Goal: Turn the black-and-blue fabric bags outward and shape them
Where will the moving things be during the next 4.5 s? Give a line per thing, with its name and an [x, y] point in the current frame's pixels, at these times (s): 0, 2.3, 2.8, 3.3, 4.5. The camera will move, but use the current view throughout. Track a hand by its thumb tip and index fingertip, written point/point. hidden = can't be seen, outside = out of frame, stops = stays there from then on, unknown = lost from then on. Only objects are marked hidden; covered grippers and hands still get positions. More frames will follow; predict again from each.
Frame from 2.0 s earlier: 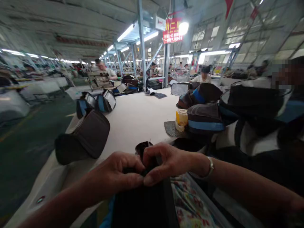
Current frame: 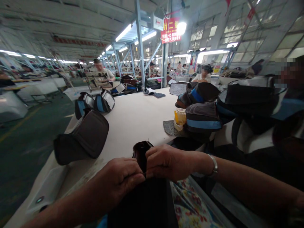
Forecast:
black-and-blue fabric bag: [142, 193] [207, 77] [207, 92] stops
black-and-blue fabric bag: [83, 139] [83, 139] [83, 139] [83, 139] [141, 138]
right hand: [148, 180]/[154, 180] [203, 81]/[199, 86] [148, 132]/[148, 135] [147, 133]/[147, 136] [150, 138]/[145, 136]

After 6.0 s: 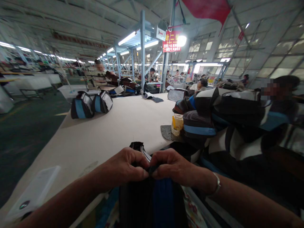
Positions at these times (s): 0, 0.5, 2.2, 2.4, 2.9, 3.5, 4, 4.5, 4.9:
black-and-blue fabric bag: [152, 193] [152, 193] [137, 162] [157, 184] [137, 192] [138, 202] [138, 200] [136, 196] [136, 196]
left hand: [147, 177]/[149, 178] [146, 174]/[145, 174] [158, 200]/[142, 203] [162, 178]/[152, 188] [131, 164]/[126, 173] [142, 182]/[135, 188] [147, 180]/[139, 186] [143, 171]/[133, 182] [138, 172]/[132, 186]
right hand: [155, 177]/[153, 173] [157, 173]/[151, 167] [159, 177]/[165, 184] [167, 180]/[169, 181] [149, 154]/[145, 161] [149, 180]/[147, 171] [150, 177]/[148, 169] [149, 166]/[147, 169] [145, 166]/[146, 169]

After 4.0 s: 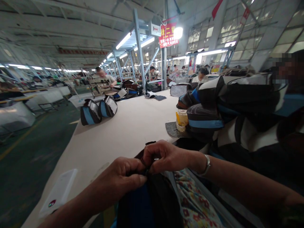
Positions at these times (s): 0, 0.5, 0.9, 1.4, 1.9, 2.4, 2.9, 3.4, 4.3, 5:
black-and-blue fabric bag: [147, 196] [145, 193] [145, 194] [145, 194] [149, 199] [151, 205] [153, 199] [154, 196] [158, 197] [153, 153]
left hand: [147, 178]/[141, 184] [144, 169]/[135, 180] [140, 170]/[135, 184] [141, 167]/[133, 184] [146, 180]/[144, 191] [152, 185]/[142, 198] [147, 171]/[143, 186] [143, 173]/[137, 179] [145, 174]/[142, 178] [132, 111]/[136, 109]
right hand: [150, 175]/[149, 167] [149, 165]/[148, 167] [146, 164]/[147, 167] [147, 178]/[146, 170] [155, 182]/[152, 183] [165, 189]/[157, 189] [159, 182]/[170, 180] [149, 177]/[164, 172] [152, 176]/[158, 177] [155, 139]/[153, 137]

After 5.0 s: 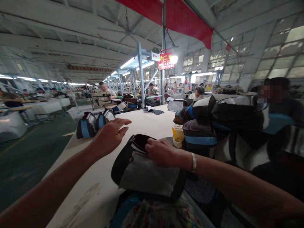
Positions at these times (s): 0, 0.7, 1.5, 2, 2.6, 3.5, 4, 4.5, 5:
black-and-blue fabric bag: [148, 171] [149, 170] [166, 205] [165, 198] [166, 200] [163, 208] [173, 207] [141, 207] [133, 221]
left hand: [131, 129]/[134, 126] [166, 193]/[163, 175] [166, 183]/[166, 185] [166, 179]/[162, 181] [167, 179]/[161, 184] [169, 182]/[162, 193] [164, 187]/[161, 193] [128, 191]/[126, 193] [140, 199]/[136, 203]
right hand: [151, 156]/[149, 154] [178, 199]/[175, 183] [175, 187]/[172, 181] [169, 176]/[169, 174] [169, 178]/[168, 177] [173, 190]/[176, 193] [173, 180]/[175, 181] [145, 180]/[147, 183] [144, 207]/[142, 194]

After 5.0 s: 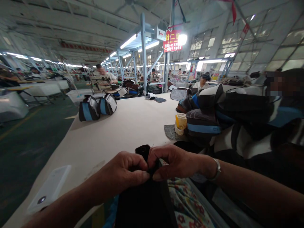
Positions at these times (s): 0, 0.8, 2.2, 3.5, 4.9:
black-and-blue fabric bag: [144, 195] [150, 192] [148, 195] [146, 195] [151, 195]
left hand: [150, 177]/[145, 179] [154, 175]/[148, 179] [147, 173]/[143, 181] [143, 174]/[141, 182] [147, 178]/[147, 187]
right hand: [155, 183]/[152, 172] [159, 180]/[156, 169] [156, 168]/[153, 169] [153, 175]/[155, 176] [153, 174]/[152, 175]

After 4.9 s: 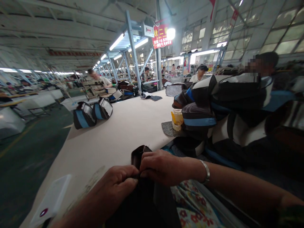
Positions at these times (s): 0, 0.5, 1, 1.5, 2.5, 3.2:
left hand: [138, 181]/[140, 190] [136, 181]/[142, 187] [140, 183]/[141, 193] [140, 182]/[138, 193] [139, 180]/[133, 195] [136, 181]/[130, 196]
right hand: [144, 177]/[143, 177] [151, 161]/[150, 163] [147, 174]/[144, 177] [145, 172]/[149, 172] [145, 169]/[147, 171] [145, 185]/[147, 185]

